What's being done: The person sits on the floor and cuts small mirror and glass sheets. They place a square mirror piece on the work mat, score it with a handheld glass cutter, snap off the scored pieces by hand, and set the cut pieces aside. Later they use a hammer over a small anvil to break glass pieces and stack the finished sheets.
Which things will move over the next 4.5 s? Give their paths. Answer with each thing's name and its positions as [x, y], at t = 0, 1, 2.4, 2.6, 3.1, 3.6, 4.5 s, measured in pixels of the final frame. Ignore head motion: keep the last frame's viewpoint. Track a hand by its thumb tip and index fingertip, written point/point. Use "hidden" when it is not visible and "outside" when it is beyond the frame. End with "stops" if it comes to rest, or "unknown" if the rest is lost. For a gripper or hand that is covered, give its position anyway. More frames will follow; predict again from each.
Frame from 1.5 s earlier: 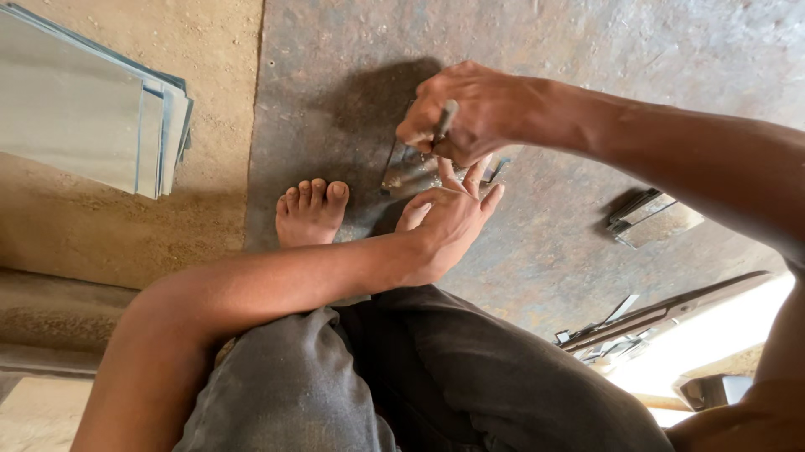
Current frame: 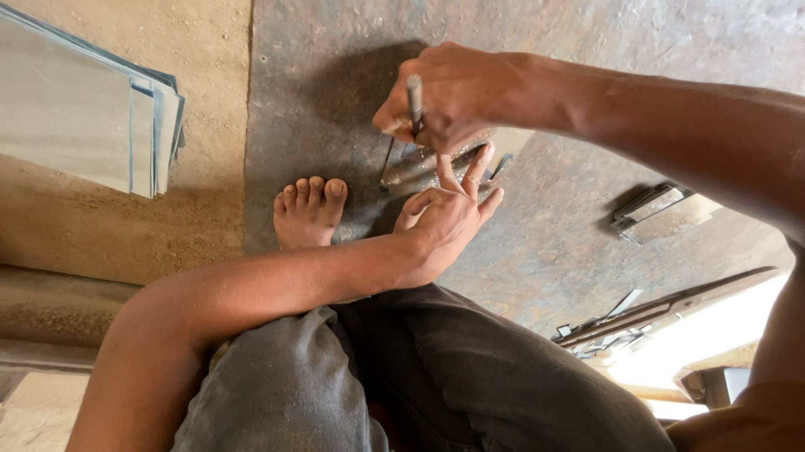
dark pen-shaped scoring tool: [415, 105] [532, 129] [531, 247] [535, 248] [525, 252] [524, 234] hidden
rusty speckled metal template: [423, 167] [434, 167] [441, 179] [439, 184] [430, 181] [428, 181] [426, 198]
left hand: [408, 200]/[495, 181] [454, 232]/[458, 179] [438, 239]/[469, 200] [443, 246]/[480, 209] [432, 231]/[475, 213] [428, 221]/[473, 198] [393, 199]/[386, 152]
right hand: [433, 136]/[435, 135] [484, 131]/[479, 135] [494, 194]/[505, 203] [505, 200]/[514, 207] [491, 208]/[502, 214] [489, 219]/[494, 217] [499, 266]/[507, 241]

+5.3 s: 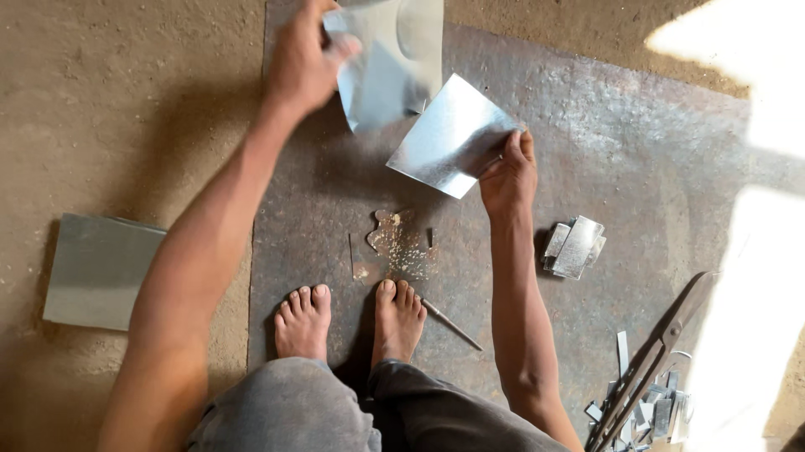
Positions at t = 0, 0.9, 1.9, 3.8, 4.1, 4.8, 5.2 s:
rusty speckled metal template: [395, 247] [395, 247] [395, 247] [379, 243] [373, 260] [402, 244] [398, 177]
square mirror-like sheet: [453, 136] [433, 156] [412, 140] hidden hidden hidden hidden
bunch of shiny square sheets: [384, 60] [369, 37] [418, 130] [109, 271] stops
square mirror-like sheet: hidden hidden hidden [369, 50] [381, 118] [401, 241] [400, 172]
left hand: [370, 39]/[349, 8] [341, 10]/outside [360, 123]/[339, 76] [320, 42]/outside unknown
right hand: [516, 133]/[515, 125] [492, 145]/[493, 133] [462, 156]/[470, 148] [391, 225]/[391, 201] [387, 241]/[388, 223] [436, 256]/[442, 250] [433, 199]/[436, 187]

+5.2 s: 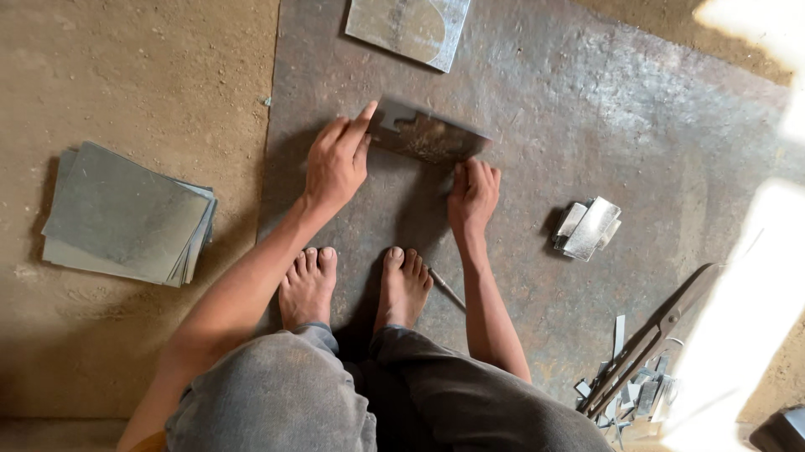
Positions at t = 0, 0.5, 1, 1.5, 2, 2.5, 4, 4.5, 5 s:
dark pen-shaped scoring tool: [447, 290] [447, 290] [441, 288] [481, 318] [472, 304] [483, 301] [417, 273] [442, 189] [436, 209]
rusty speckled metal template: [425, 138] [421, 150] [409, 218] [406, 219] [405, 218] [406, 216] [412, 221] stops
square mirror-like sheet: [428, 133] [421, 146] [405, 215] [410, 210] stops
left hand: [368, 136]/[369, 97] [389, 201]/[393, 156] [382, 249]/[384, 218] [425, 285]/[432, 250] [422, 271]/[429, 245] [429, 264]/[436, 238] [364, 211]/[348, 144] [365, 185]/[354, 119] [367, 176]/[353, 111]
right hand: [461, 164]/[465, 151] [445, 205]/[455, 174] [447, 303]/[465, 303] [459, 282]/[462, 284] [450, 270]/[456, 271] [459, 266]/[465, 270] [378, 245]/[379, 237] [385, 182]/[396, 178] [391, 181]/[399, 177]

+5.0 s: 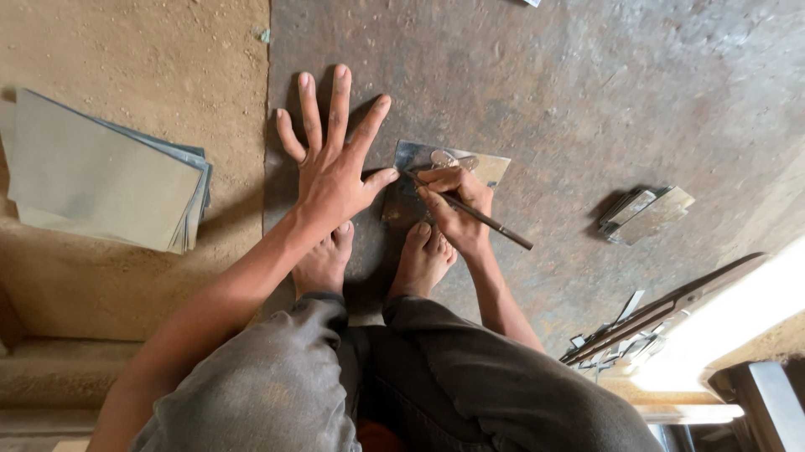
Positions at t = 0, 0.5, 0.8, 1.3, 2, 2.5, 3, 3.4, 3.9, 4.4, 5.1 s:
dark pen-shaped scoring tool: [472, 211] [458, 219] [461, 218] [448, 240] [411, 162] [449, 123] [513, 142] [525, 166] [561, 198] [521, 259] [520, 264]
left hand: [394, 177]/[386, 99] [393, 175]/[384, 97] [393, 177]/[384, 99] [393, 176]/[386, 100] [435, 230]/[479, 200] [429, 219]/[481, 190] [443, 221]/[477, 191] [454, 240]/[473, 188] [453, 249]/[470, 192] [446, 249]/[458, 218] [442, 242]/[454, 215]
right hand: [424, 187]/[435, 185] [418, 190]/[430, 191] [418, 191]/[430, 191] [411, 210]/[417, 207] [411, 171]/[421, 173] [441, 135]/[432, 146] [463, 136]/[457, 144] [472, 154]/[474, 153] [503, 176]/[517, 174] [488, 203]/[499, 209] [483, 231]/[490, 233]

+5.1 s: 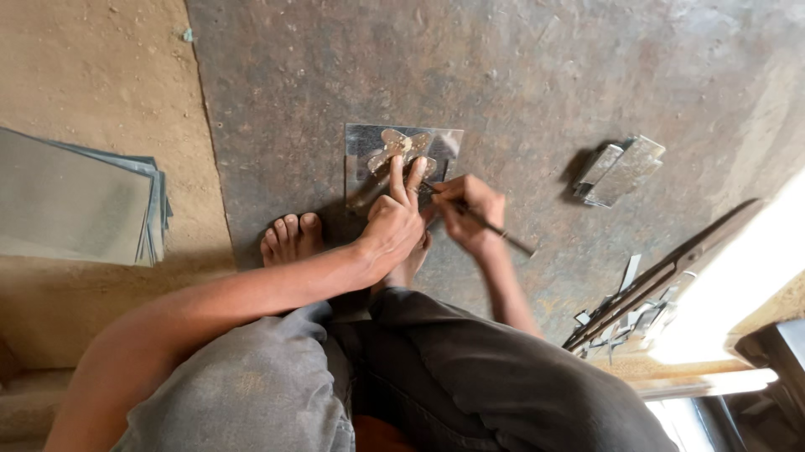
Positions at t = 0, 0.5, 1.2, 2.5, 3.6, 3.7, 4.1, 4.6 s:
dark pen-shaped scoring tool: [481, 221] [524, 140] [532, 182] [439, 255] stops
square mirror-like sheet: [400, 168] [400, 168] [400, 168] [529, 59] [459, 101] [457, 101] [417, 55] [428, 125]
bunch of shiny square sheets: hidden hidden hidden hidden [428, 64] [427, 68] [412, 72] [386, 174]
left hand: [405, 214]/[414, 186] [411, 200]/[441, 165] [412, 195]/[441, 163] unknown
right hand: [440, 194]/[446, 194] [477, 134]/[474, 140] [481, 149]/[478, 154] [601, 96]/[602, 93] [519, 111]/[522, 96] [517, 109]/[519, 95] [479, 91]/[492, 66] [422, 161]/[446, 125]

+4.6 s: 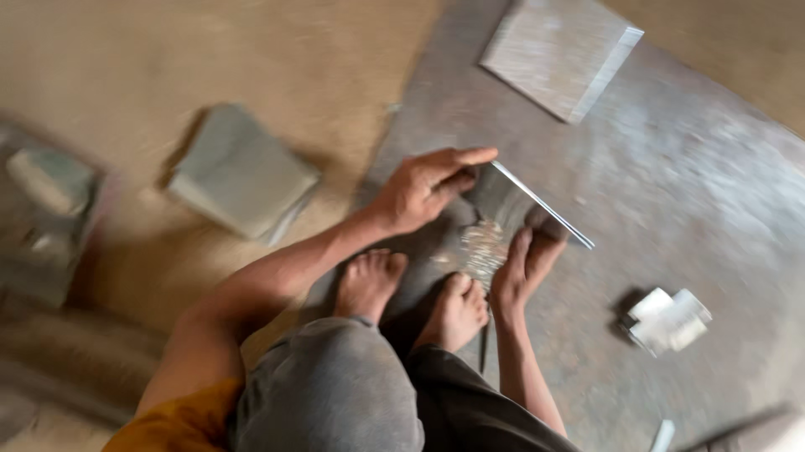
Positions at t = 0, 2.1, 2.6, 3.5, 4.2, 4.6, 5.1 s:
rusty speckled metal template: [475, 251] [468, 256] [469, 253] [496, 244] [506, 211] [472, 254] [476, 256]
bunch of shiny square sheets: [536, 206] [223, 167] stops
square mirror-like sheet: [560, 55] [572, 50] [573, 34] [520, 249] [527, 215] [491, 255] [492, 257]
left hand: [461, 179]/[477, 147] [515, 71]/[498, 28] [525, 27]/[529, 2] [464, 230]/[475, 215] [472, 253]/[493, 220] [445, 290]/[462, 260] [446, 289]/[465, 260]
right hand: [522, 232]/[550, 212] [504, 261]/[513, 240] [508, 256]/[516, 236] [545, 267]/[547, 258] [519, 269]/[541, 242] [486, 344]/[502, 343] [478, 353]/[486, 364]

